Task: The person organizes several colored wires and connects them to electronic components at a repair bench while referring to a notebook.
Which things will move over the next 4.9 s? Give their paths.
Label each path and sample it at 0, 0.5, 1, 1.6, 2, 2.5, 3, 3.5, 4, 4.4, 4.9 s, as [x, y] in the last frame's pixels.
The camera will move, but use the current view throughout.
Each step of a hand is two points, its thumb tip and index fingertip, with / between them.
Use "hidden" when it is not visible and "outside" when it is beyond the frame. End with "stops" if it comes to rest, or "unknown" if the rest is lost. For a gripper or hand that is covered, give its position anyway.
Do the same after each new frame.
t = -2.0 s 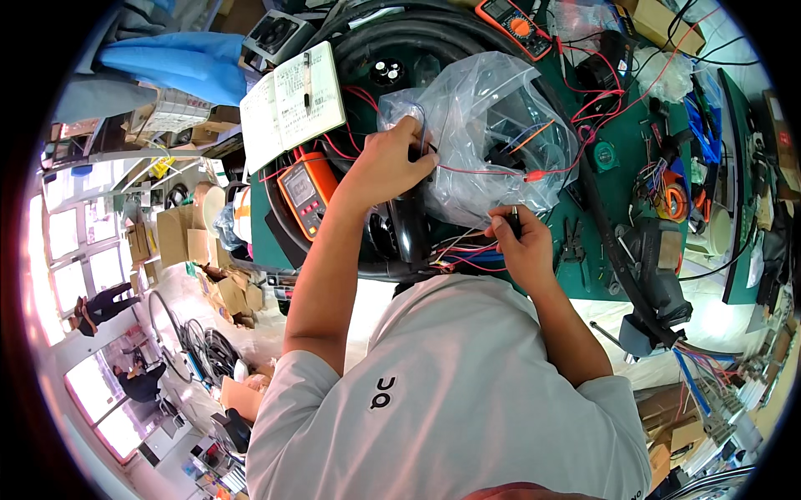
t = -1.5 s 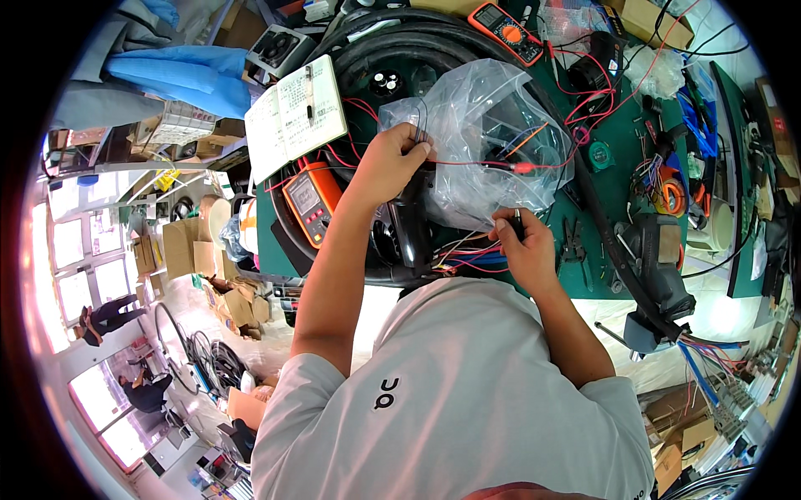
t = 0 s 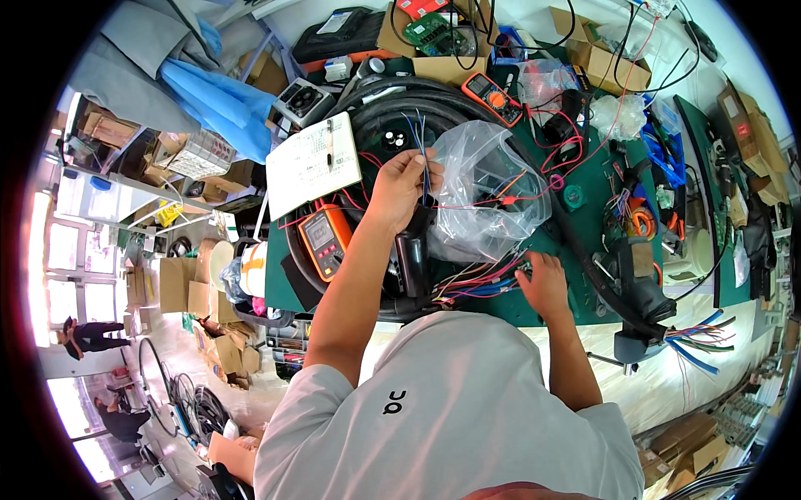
bunch of thin blue and white wires: [422, 144] [443, 159] [445, 157] [446, 143] [438, 150] [442, 149] [418, 151] [417, 147] [410, 144] [408, 147] [403, 151]
black charging plug handle: [412, 259] [415, 266] [414, 267] [412, 266] [409, 263] [411, 264] [418, 255] [420, 241] [424, 238] stops
left hand: [421, 156]/[433, 155] [445, 164]/[454, 167] [446, 166]/[453, 170] [443, 168]/[450, 159] [430, 183]/[440, 167] [437, 181]/[445, 165] [420, 181]/[429, 175] [420, 169]/[428, 163] [417, 160]/[424, 157] [416, 162]/[421, 160] [413, 167]/[417, 165]
right hand: [523, 264]/[529, 258] [448, 162]/[463, 157] [450, 149]/[454, 152] [457, 156]/[457, 155] [446, 180]/[448, 174] [441, 174]/[443, 173] [525, 130]/[531, 128] [522, 110]/[533, 113] [528, 102]/[530, 108] [516, 104]/[520, 108] [496, 108]/[507, 107]

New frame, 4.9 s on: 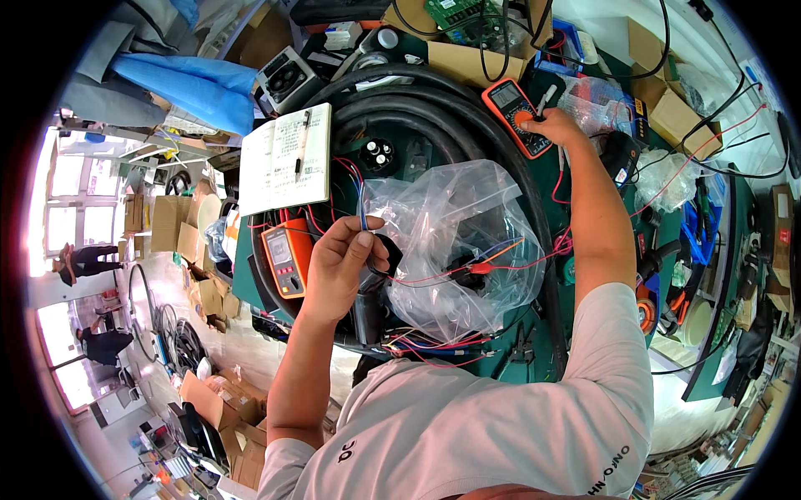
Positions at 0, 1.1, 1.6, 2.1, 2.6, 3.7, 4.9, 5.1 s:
bunch of thin blue and white wires: [362, 205] [396, 195] [399, 203] [396, 199] [417, 230] [427, 272] [430, 286] [432, 284]
red multimeter probe: [561, 157] [623, 242] [528, 394] [467, 302] [449, 300] [459, 315] [468, 286] [471, 285]
black multimeter probe: hidden [622, 182] [555, 325] [464, 273] [455, 285] [443, 309] stops
black charging plug handle: [369, 309] [359, 328] [355, 332] [355, 326] [351, 337] [350, 351] stops
left hand: [368, 233]/[378, 224] [393, 220]/[411, 210] [397, 231]/[414, 205] [392, 226]/[410, 204] [409, 244]/[433, 226] [429, 276]/[436, 268] [427, 290]/[428, 280] [429, 287]/[430, 276]
right hand: [521, 127]/[537, 125] [631, 188]/[622, 158] [529, 331]/[545, 294] [457, 298]/[455, 285] [447, 309]/[448, 297] [442, 326]/[449, 315] [438, 301]/[442, 298] [446, 300]/[450, 299]

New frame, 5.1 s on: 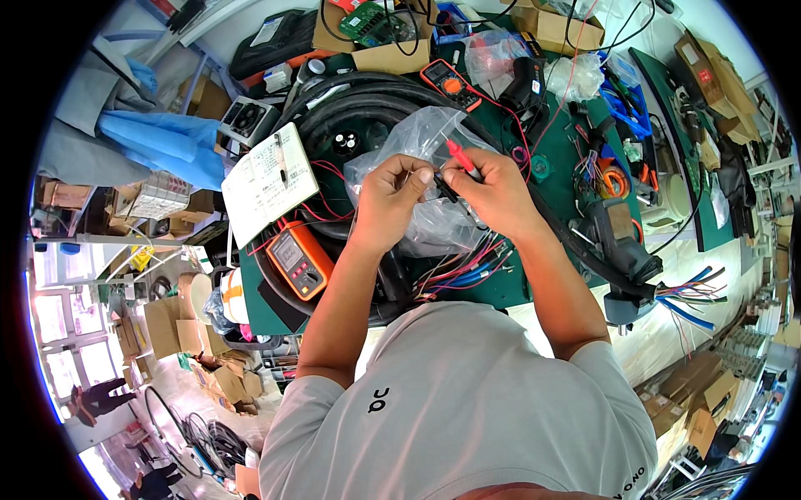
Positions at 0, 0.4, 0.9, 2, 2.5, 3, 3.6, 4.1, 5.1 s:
bunch of thin blue and white wires: [433, 171] [429, 172] [417, 166] [420, 170] [420, 171] [419, 170] [418, 165] [406, 152] [414, 169]
red multimeter probe: [461, 156] [463, 155] [462, 174] [453, 187] [452, 187] [451, 187] [464, 182] [481, 176] [471, 186]
black multimeter probe: [446, 189] [443, 186] [434, 180] [438, 186] [437, 186] [435, 187] [439, 182] [459, 168] [451, 182]
left hand: [432, 170]/[429, 172] [428, 170]/[425, 172] [418, 163]/[419, 166] [421, 170]/[420, 171] [421, 170]/[420, 170] [419, 166]/[420, 171] [422, 163]/[423, 164] [413, 152]/[401, 142] [426, 168]/[422, 161]
right hand: [448, 174]/[451, 179] [453, 173]/[455, 176] [469, 181]/[463, 188] [458, 190]/[440, 172] [459, 189]/[439, 173] [458, 189]/[439, 172] [456, 190]/[457, 170] [466, 185]/[469, 189] [459, 198]/[462, 199]

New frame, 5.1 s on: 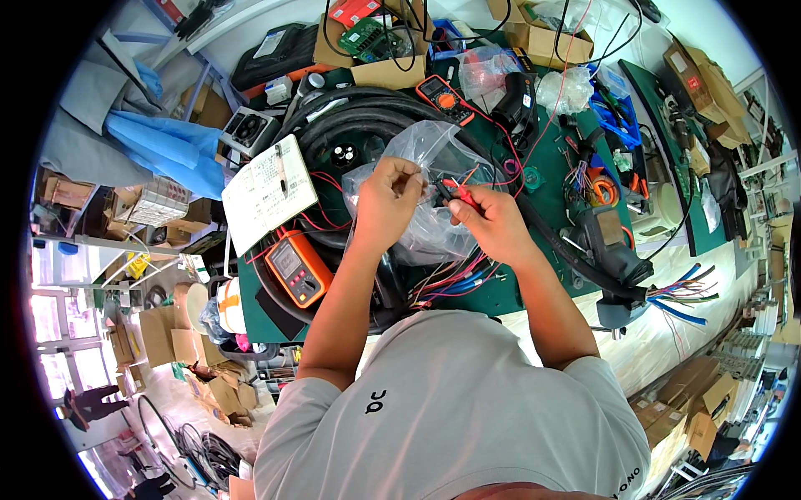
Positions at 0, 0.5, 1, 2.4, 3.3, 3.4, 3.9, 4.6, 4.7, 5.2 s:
bunch of thin blue and white wires: [411, 179] [424, 174] [430, 180] [420, 182] [419, 196] [419, 194] [394, 176] [387, 179] [387, 189] [383, 195]
red multimeter probe: [464, 195] [462, 198] [449, 188] [459, 200] [441, 201] [439, 198] [440, 194] [428, 193] [427, 194] [422, 199]
black multimeter probe: [446, 191] [444, 193] [445, 199] [443, 201] [455, 213] [454, 210] [454, 202] [442, 197] [440, 198] [433, 202]
black charging plug handle: [387, 280] [387, 280] [387, 279] [378, 278] [348, 251] [349, 250] [382, 274] [380, 278] stops
left hand: [421, 178]/[418, 172] [423, 172]/[427, 173] [429, 179]/[433, 181] [421, 182]/[423, 184] [424, 197]/[427, 191] [422, 192]/[425, 186] [393, 161]/[386, 157] [378, 178]/[389, 176] [386, 185]/[394, 183] [394, 189]/[398, 192]
right hand: [453, 206]/[456, 207] [451, 209]/[458, 214] [452, 193]/[438, 173] [445, 217]/[443, 198] [419, 210]/[421, 214] [417, 207]/[419, 212] [421, 202]/[424, 206] [407, 204]/[411, 205] [406, 206]/[411, 207] [402, 211]/[406, 214]

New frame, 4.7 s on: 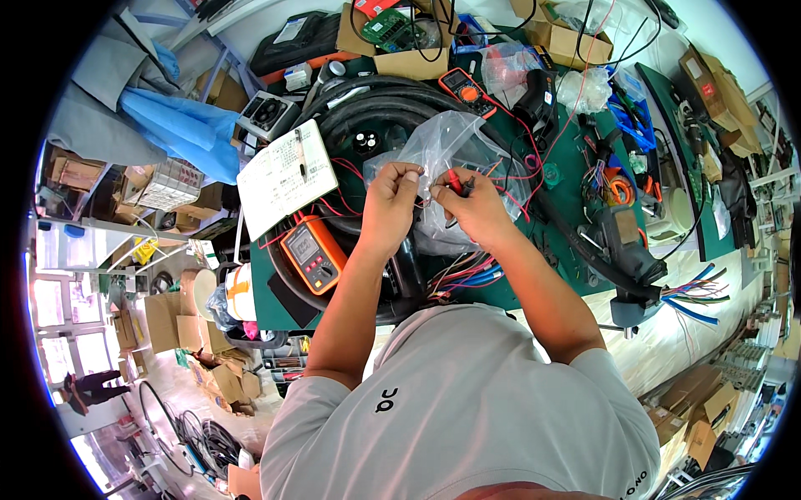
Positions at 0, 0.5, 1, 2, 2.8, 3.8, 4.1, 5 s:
bunch of thin blue and white wires: [413, 175] [411, 180] [424, 179] [427, 170] [428, 169] [409, 158] stops
red multimeter probe: [454, 181] [449, 186] [448, 187] [450, 168] [451, 174] [443, 158] [441, 155] [434, 146]
black multimeter probe: [467, 186] [460, 190] [459, 192] [468, 178] [469, 181] [501, 159] [524, 173] [453, 188]
left hand: [413, 171]/[421, 170] [423, 174]/[425, 178] [427, 174]/[429, 175] [441, 170]/[434, 172] [437, 168]/[437, 169] [425, 152]/[422, 158] [420, 146]/[419, 153] [415, 142]/[415, 149]
right hand: [433, 192]/[437, 194] [429, 197]/[432, 200] [429, 202]/[435, 206] [453, 182]/[454, 174] [453, 186]/[457, 186] [488, 151]/[487, 138] [538, 162]/[516, 149] [446, 199]/[434, 177]

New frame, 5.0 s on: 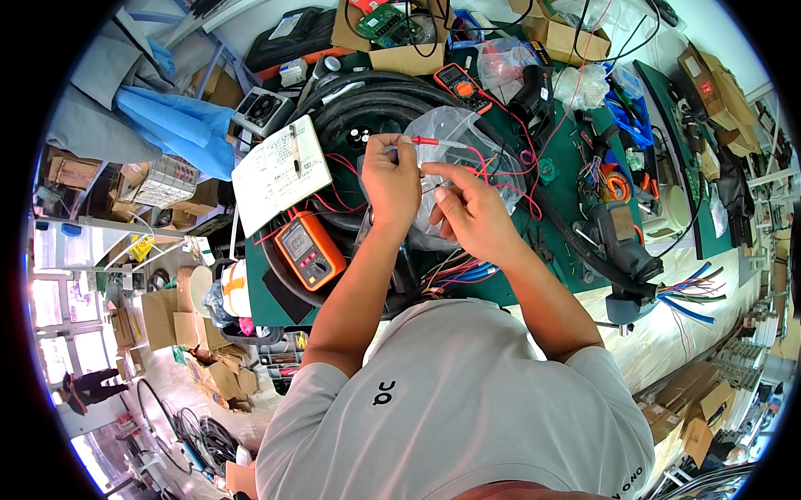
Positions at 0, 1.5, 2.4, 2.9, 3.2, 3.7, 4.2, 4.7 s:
bunch of thin blue and white wires: [397, 151] [404, 156] [404, 158] [404, 157] [404, 157] [404, 159] [404, 159] [418, 164]
red multimeter probe: [427, 141] [434, 147] [435, 149] [436, 150] [436, 150] [437, 150] [436, 151] [442, 161]
left hand: [408, 138]/[408, 144] [416, 142]/[413, 148] [417, 144]/[413, 150] [418, 145]/[414, 151] [418, 144]/[414, 151] [418, 145]/[414, 151] [418, 146]/[414, 152] [432, 161]/[429, 161]
right hand: [438, 195]/[427, 173] [454, 195]/[434, 172] [445, 194]/[434, 179] [446, 192]/[435, 181] [447, 195]/[436, 182] [447, 193]/[436, 182] [454, 187]/[443, 174] [442, 180]/[428, 165]

